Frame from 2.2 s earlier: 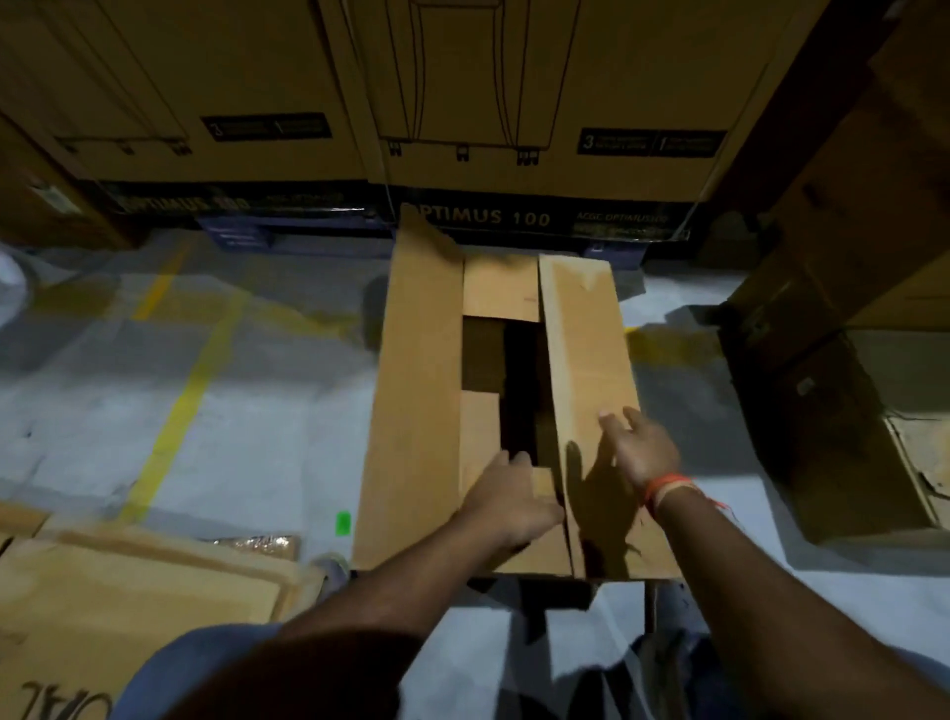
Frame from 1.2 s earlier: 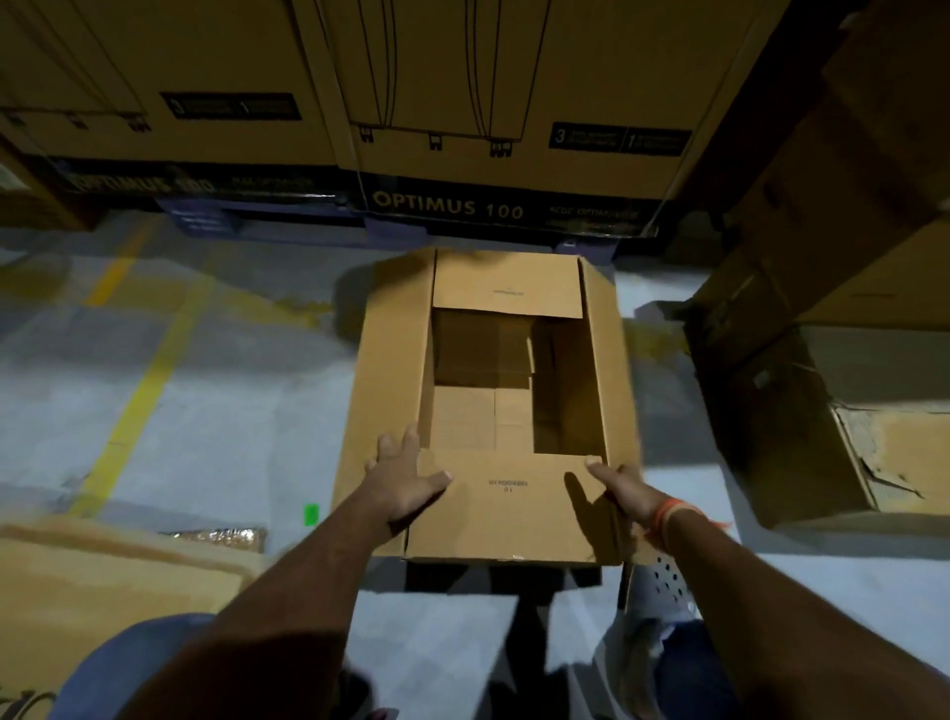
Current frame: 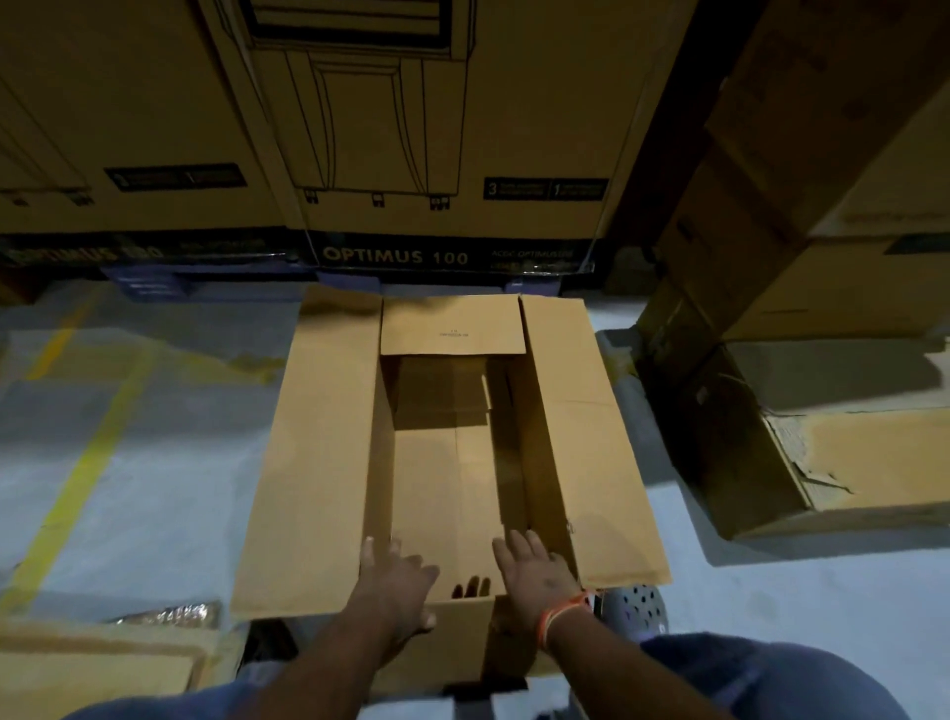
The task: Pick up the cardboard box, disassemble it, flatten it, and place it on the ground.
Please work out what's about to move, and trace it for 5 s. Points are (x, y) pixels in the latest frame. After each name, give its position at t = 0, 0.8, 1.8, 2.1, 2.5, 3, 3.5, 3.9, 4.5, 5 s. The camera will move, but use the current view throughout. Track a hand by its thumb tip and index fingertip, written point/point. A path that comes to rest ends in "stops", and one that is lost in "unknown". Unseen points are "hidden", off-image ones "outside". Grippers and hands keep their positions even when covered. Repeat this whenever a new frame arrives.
Crompton ceiling fan cardboard box: (450, 472) (451, 510) (451, 510) (451, 510) (451, 510) (465, 486) (473, 459) (480, 459) (492, 480) (496, 426)
left hand: (433, 613)/(432, 571) (448, 614)/(442, 564) (443, 531)/(426, 485) (444, 510)/(422, 466) (423, 473)/(401, 429) (399, 467)/(383, 421) (395, 475)/(391, 421) (382, 472)/(390, 417) (368, 463)/(375, 425) (320, 387)/(337, 339)
right hand: (505, 616)/(498, 535) (478, 663)/(481, 589) (497, 537)/(511, 474) (444, 513)/(461, 440) (453, 528)/(471, 470) (470, 384)/(475, 395) (448, 334)/(452, 280) (446, 364)/(445, 307) (465, 591)/(461, 550) (408, 591)/(421, 565)

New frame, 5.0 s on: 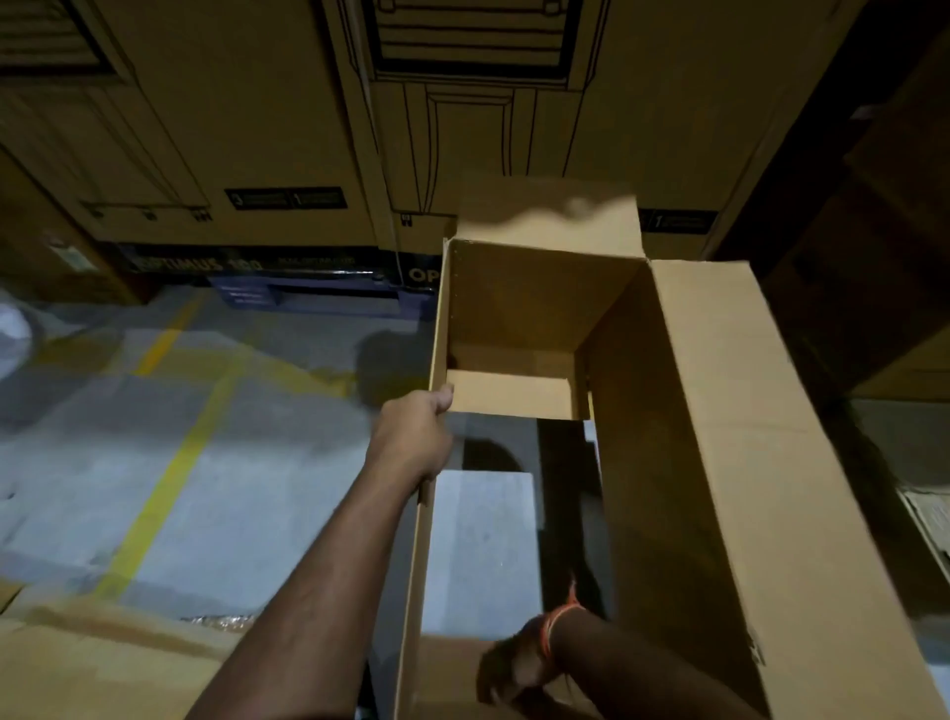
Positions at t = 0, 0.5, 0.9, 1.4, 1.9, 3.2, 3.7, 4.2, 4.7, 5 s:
Crompton ceiling fan cardboard box: (594, 475) (583, 445) (576, 469) (554, 460) (519, 506) (499, 528) (508, 529) (480, 500) (498, 503) (520, 532)
left hand: (426, 423)/(444, 373) (404, 398)/(420, 351) (429, 417)/(440, 381) (438, 393)/(445, 349) (453, 400)/(408, 359) (412, 493)/(422, 499) (398, 500)/(397, 505) (345, 490)/(359, 497) (392, 473)/(403, 480) (449, 480)/(459, 492)
right hand: (496, 648)/(505, 617) (498, 544)/(505, 522) (634, 556)/(659, 482) (693, 590)/(693, 599) (675, 662)/(665, 667) (627, 658)/(631, 645) (562, 647)/(556, 615) (556, 598)/(607, 588) (568, 605)/(575, 583) (557, 595)/(547, 608)

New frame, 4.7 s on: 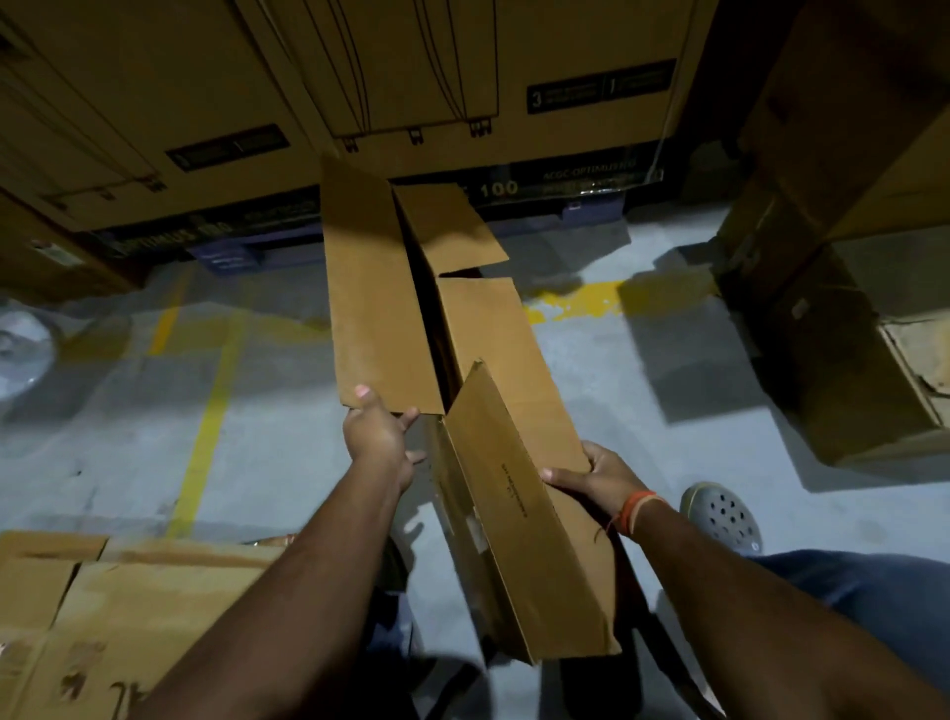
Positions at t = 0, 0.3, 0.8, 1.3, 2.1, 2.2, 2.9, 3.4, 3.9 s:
Crompton ceiling fan cardboard box: (468, 401) (482, 419) (521, 375) (501, 429) (512, 418) (513, 419) (439, 431) (102, 587) outside
left hand: (359, 388)/(376, 394) (406, 383)/(425, 395) (499, 372)/(516, 364) (392, 398)/(408, 386) (422, 450)/(421, 448) (422, 452)/(421, 453) (319, 419)/(325, 424) outside outside
right hand: (539, 475)/(550, 459) (517, 465)/(510, 477) (470, 483)/(509, 411) (528, 461)/(537, 451) (622, 472)/(652, 480) (621, 471)/(650, 478) (538, 449)/(548, 442) (225, 500)/(229, 486) (130, 663)/(149, 579)

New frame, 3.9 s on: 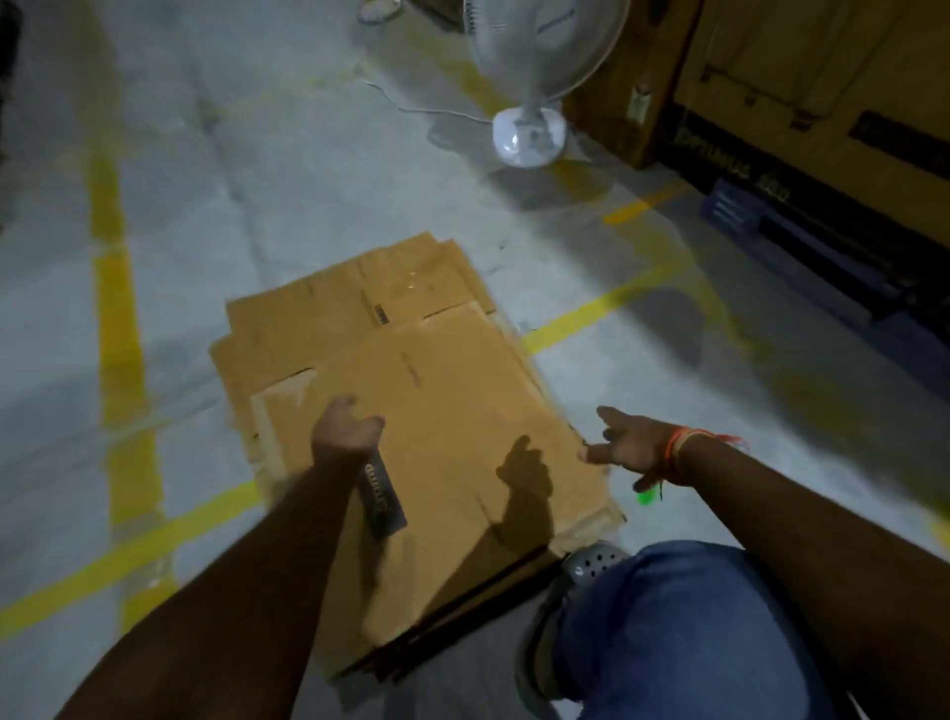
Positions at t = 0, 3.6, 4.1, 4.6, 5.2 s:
cardboard box with torn corrugated flap and white label: hidden hidden (820, 566) (838, 576) (871, 569)

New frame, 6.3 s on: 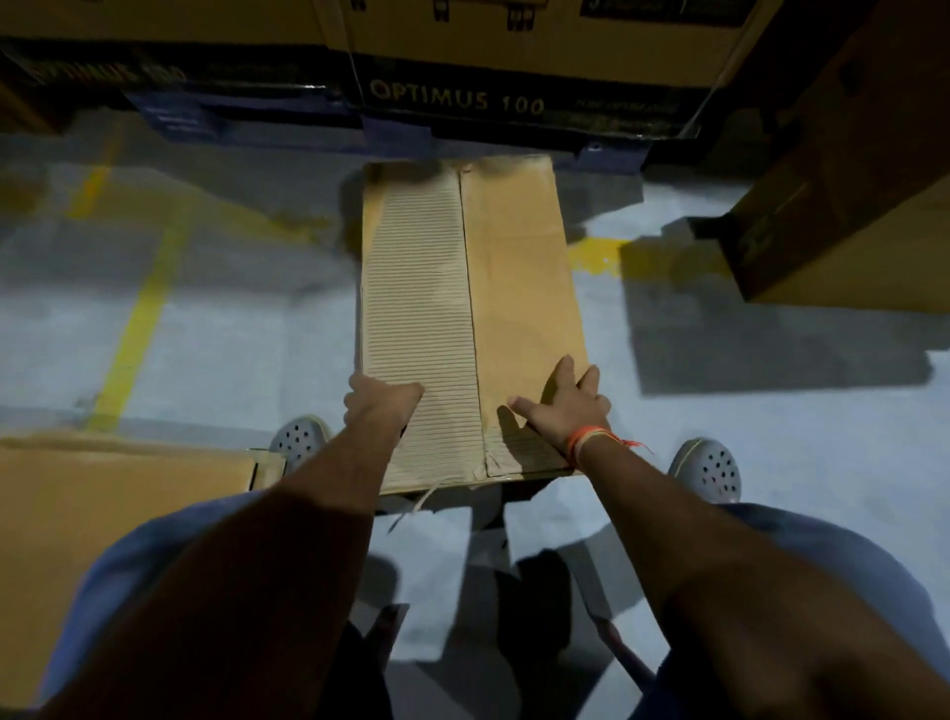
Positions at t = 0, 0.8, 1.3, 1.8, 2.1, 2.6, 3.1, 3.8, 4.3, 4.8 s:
cardboard box with torn corrugated flap and white label: (472, 327) (562, 313) (507, 289) (477, 306) (519, 306) (541, 307) (500, 303) (525, 318) (520, 312) (520, 344)
left hand: (431, 384)/(371, 388) (504, 360)/(458, 375) (530, 329)/(497, 316) (496, 373)/(456, 323) (472, 376)/(432, 341) (452, 361)/(393, 362) (384, 346)/(336, 334) (466, 391)/(416, 344) (465, 345)/(444, 359) (508, 472)/(492, 403)
right hand: (512, 399)/(565, 353) (596, 348)/(626, 348) (584, 326)/(586, 335) (671, 318)/(697, 324) (661, 356)/(697, 316) (594, 411)/(648, 359) (585, 384)/(623, 359) (633, 380)/(672, 376) (572, 348)/(581, 321) (582, 474)/(560, 369)

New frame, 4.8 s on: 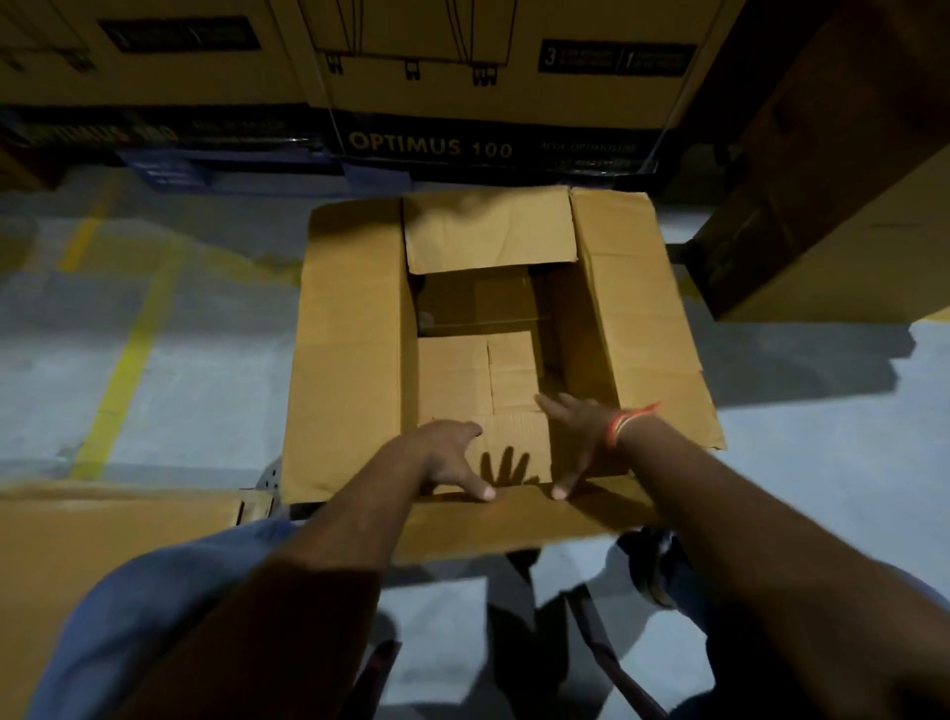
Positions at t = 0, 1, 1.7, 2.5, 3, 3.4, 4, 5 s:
cardboard box with torn corrugated flap and white label: (497, 371) (500, 390) (491, 328) (491, 348) (524, 379) (535, 370) (569, 323) (558, 372)
left hand: (491, 497)/(475, 430) (468, 382)/(464, 353) (474, 261)/(454, 208) (433, 294)/(411, 229) (404, 411)/(395, 424) (371, 352)/(364, 368) (381, 324)/(375, 348) (401, 332)/(393, 347)
right hand: (562, 494)/(537, 393) (509, 384)/(511, 334) (501, 260)/(514, 194) (508, 313)/(513, 241) (490, 512)/(486, 444) (466, 470)/(462, 452) (474, 350)/(469, 297) (644, 425)/(679, 356)

